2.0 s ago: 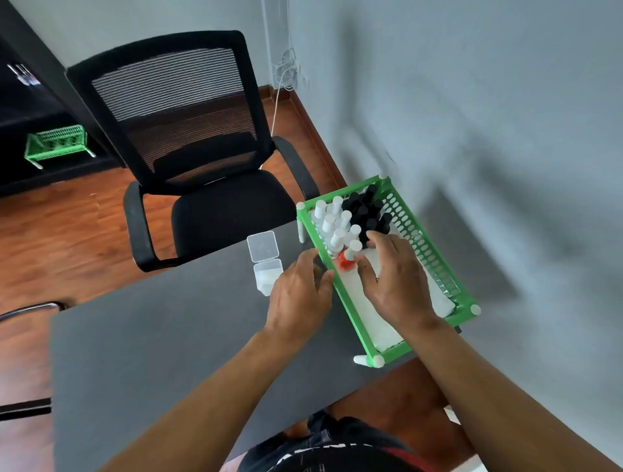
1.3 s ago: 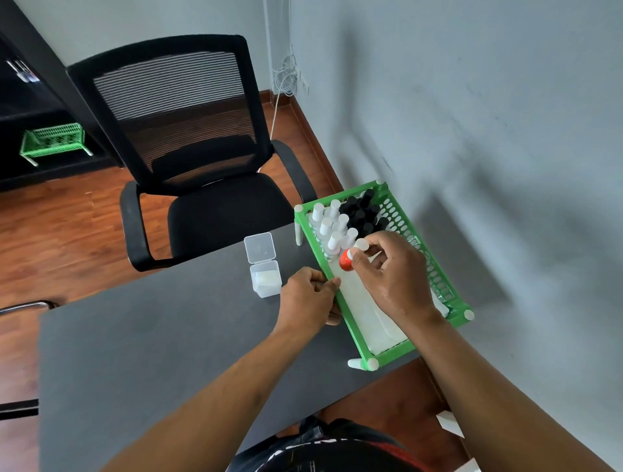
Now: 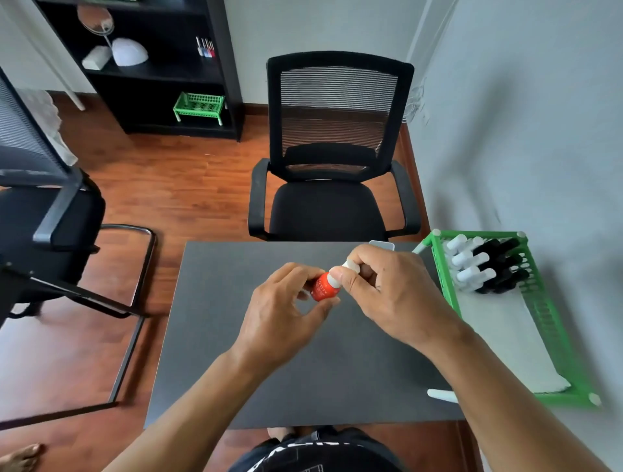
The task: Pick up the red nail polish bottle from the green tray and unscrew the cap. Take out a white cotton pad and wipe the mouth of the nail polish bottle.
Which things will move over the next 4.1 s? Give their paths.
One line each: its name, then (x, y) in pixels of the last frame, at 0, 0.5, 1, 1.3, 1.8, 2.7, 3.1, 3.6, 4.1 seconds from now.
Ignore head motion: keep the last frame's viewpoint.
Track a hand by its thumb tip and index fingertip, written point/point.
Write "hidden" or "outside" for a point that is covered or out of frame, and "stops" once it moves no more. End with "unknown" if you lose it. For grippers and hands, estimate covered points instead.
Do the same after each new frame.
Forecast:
red nail polish bottle: (323, 287) (313, 274) (312, 276) (313, 284) (307, 285) (265, 307) (253, 322) (270, 322) (306, 316)
white nail polish cap with brush: (345, 272) (339, 262) (337, 268) (339, 276) (339, 277) (309, 297) (313, 301) stops
left hand: (337, 300)/(325, 280) (323, 289)/(313, 264) (321, 289)/(309, 264) (320, 300)/(310, 273) (310, 300)/(303, 275) (273, 320)/(267, 300) (262, 332)/(256, 314) (278, 334)/(272, 314) (313, 330)/(309, 312)
right hand: (335, 267)/(354, 278) (331, 264)/(340, 251) (331, 269)/(340, 268) (329, 280)/(338, 264) (340, 283)/(339, 278) (307, 306)/(309, 300) (308, 307)/(315, 304) (329, 325)/(337, 312) (388, 295)/(391, 287)

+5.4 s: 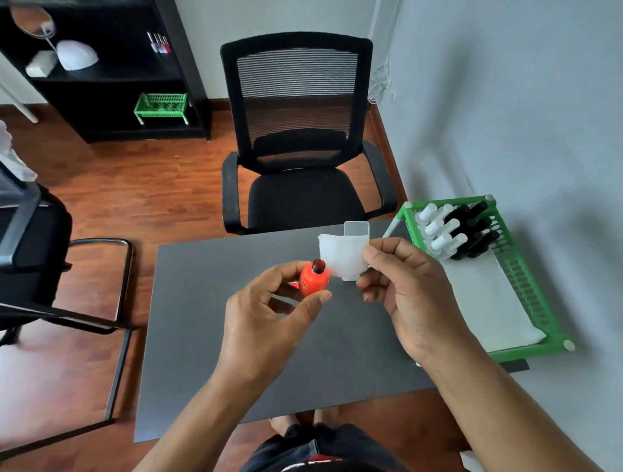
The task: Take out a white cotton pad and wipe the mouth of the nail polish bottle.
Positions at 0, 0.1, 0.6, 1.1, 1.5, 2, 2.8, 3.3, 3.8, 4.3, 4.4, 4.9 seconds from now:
red nail polish bottle: (314, 278) (319, 276) (345, 280) (382, 277) (400, 275) (400, 259) (396, 257) (414, 260) (430, 263) (437, 258) (442, 259) (434, 275)
white cotton pad: (344, 255) (342, 255) (360, 262) (408, 264) (434, 262) (434, 247) (436, 258) (453, 255) (463, 245) (481, 242) (486, 243) (485, 272)
left hand: (325, 293)/(314, 270) (331, 292)/(320, 265) (357, 296)/(349, 262) (396, 298)/(367, 268) (392, 284)/(395, 256) (403, 276)/(400, 253) (398, 285)/(378, 230) (429, 287)/(413, 242) (437, 274)/(418, 252) (424, 253)/(431, 253) (423, 254)/(442, 256) (414, 255)/(429, 273)
right hand: (366, 251)/(361, 254) (364, 253)/(359, 254) (368, 271)/(356, 272) (415, 268)/(402, 273) (442, 266)/(422, 266) (446, 256)/(422, 252) (447, 274)/(434, 240) (465, 265)/(444, 251) (471, 242)/(457, 249) (497, 264)/(461, 239) (501, 265)/(466, 236) (489, 285)/(466, 260)

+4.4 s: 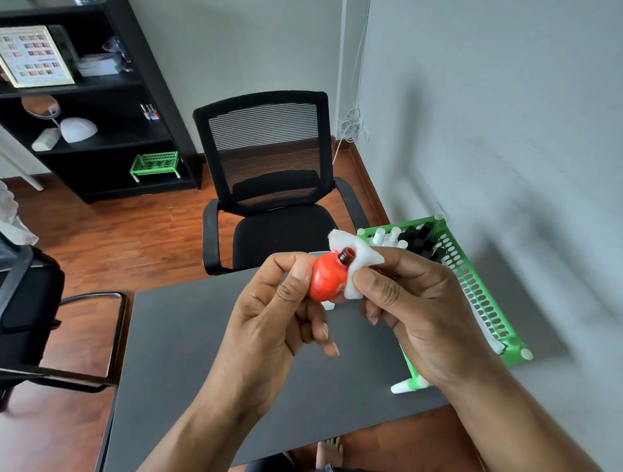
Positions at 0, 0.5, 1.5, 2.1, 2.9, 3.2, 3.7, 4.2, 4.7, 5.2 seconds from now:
red nail polish bottle: (329, 275) (325, 291) (326, 291) (329, 303) (324, 314) (312, 298) (317, 301) (321, 307) (316, 311) (314, 323)
white cotton pad: (359, 258) (357, 283) (362, 282) (365, 287) (358, 282) (351, 285) (356, 291) (354, 289) (347, 300) (346, 304)
left hand: (307, 273)/(334, 273) (299, 274)/(327, 290) (325, 305)/(332, 291) (318, 298)/(350, 340) (315, 326)/(330, 330) (308, 317)/(318, 302) (317, 324)/(310, 281) (321, 334)/(325, 295) (307, 327)/(326, 299) (307, 308)/(333, 343)
right hand: (367, 275)/(348, 254) (360, 294)/(343, 274) (360, 289)/(347, 284) (365, 288)/(343, 291) (373, 290)/(343, 268) (354, 295)/(337, 277) (362, 295)/(343, 294) (359, 292)/(342, 287) (351, 306)/(339, 304) (349, 305)/(339, 307)

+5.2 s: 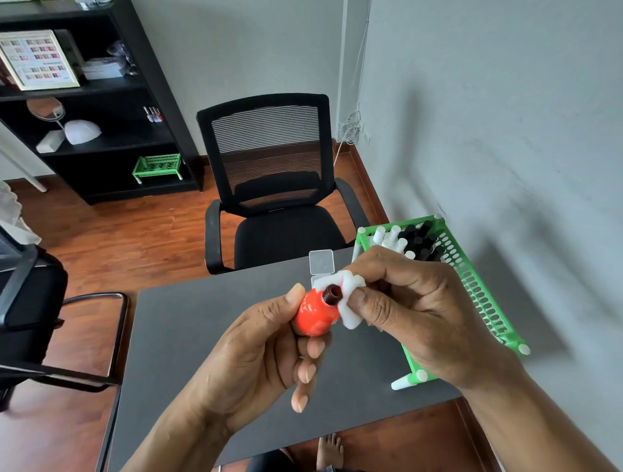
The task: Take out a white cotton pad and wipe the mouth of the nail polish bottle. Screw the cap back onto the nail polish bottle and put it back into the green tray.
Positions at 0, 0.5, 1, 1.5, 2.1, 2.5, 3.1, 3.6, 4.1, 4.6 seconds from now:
red nail polish bottle: (317, 311) (317, 301) (324, 307) (316, 281) (298, 286) (295, 294) (274, 306) (222, 330) (207, 333) (204, 331)
white cotton pad: (348, 293) (345, 289) (342, 281) (343, 275) (343, 283) (322, 292) (314, 296) (290, 349) (273, 361) (273, 361)
left hand: (310, 296)/(335, 331) (309, 310)/(331, 300) (317, 293)/(340, 328) (322, 295)/(323, 282) (309, 310)/(299, 279) (304, 311)/(293, 284) (284, 326)/(273, 299) (233, 344)/(219, 326) (219, 345)/(205, 331) (211, 343)/(201, 329)
right hand: (351, 294)/(341, 296) (350, 296)/(337, 292) (349, 287)/(327, 277) (350, 276)/(332, 270) (351, 285)/(335, 283) (331, 289)/(316, 283) (323, 296)/(304, 290) (293, 352)/(288, 352) (307, 344)/(299, 344) (279, 334)/(280, 321)

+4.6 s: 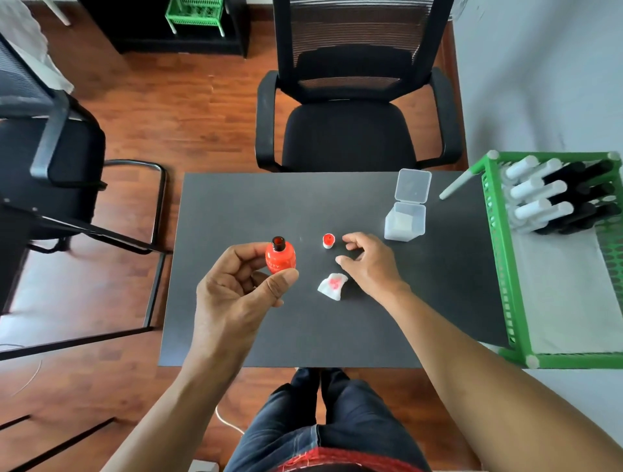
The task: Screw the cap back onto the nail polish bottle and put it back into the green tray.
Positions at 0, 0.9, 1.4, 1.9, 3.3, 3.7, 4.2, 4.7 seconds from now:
red nail polish bottle: (280, 257) (273, 250) (268, 257) (279, 263) (280, 273) (283, 291) (288, 287) (287, 285)
white nail polish cap with brush: (329, 240) (351, 243) (361, 246) (356, 246) (333, 266) (339, 290) stops
left hand: (290, 275)/(276, 252) (288, 269)/(271, 241) (282, 284)/(263, 243) (298, 291)/(279, 242) (295, 314)/(290, 247) (306, 330)/(294, 264) (302, 332)/(300, 253) (306, 325)/(300, 251)
right hand: (342, 259)/(344, 244) (343, 255)/(345, 225) (365, 276)/(347, 215) (369, 280)/(361, 236) (346, 293)/(345, 263) (340, 317)/(354, 276) (343, 308)/(363, 271) (345, 321)/(351, 267)

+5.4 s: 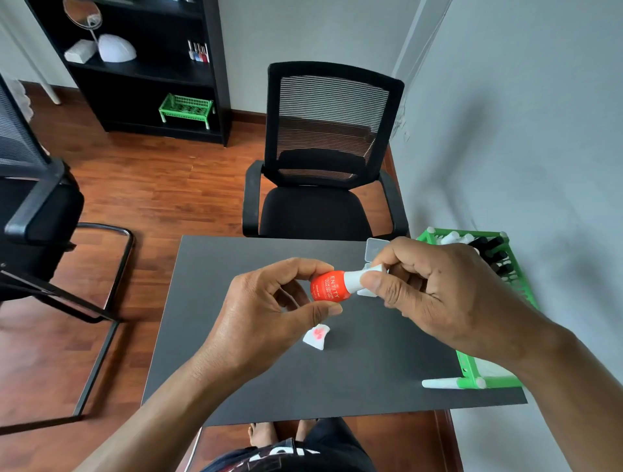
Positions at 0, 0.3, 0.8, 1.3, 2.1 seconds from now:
red nail polish bottle: (330, 287) (321, 280) (385, 276) (506, 281) (471, 295)
white nail polish cap with brush: (362, 278) (356, 272) (421, 275) (533, 281) (483, 287)
left hand: (341, 311)/(336, 269) (335, 302)/(329, 262) (391, 299)/(392, 257) (446, 290)/(448, 286) (450, 308)/(449, 306)
right hand: (370, 283)/(373, 274) (363, 282)/(361, 269) (430, 285)/(425, 268) (533, 287)/(535, 283) (474, 290)/(485, 292)

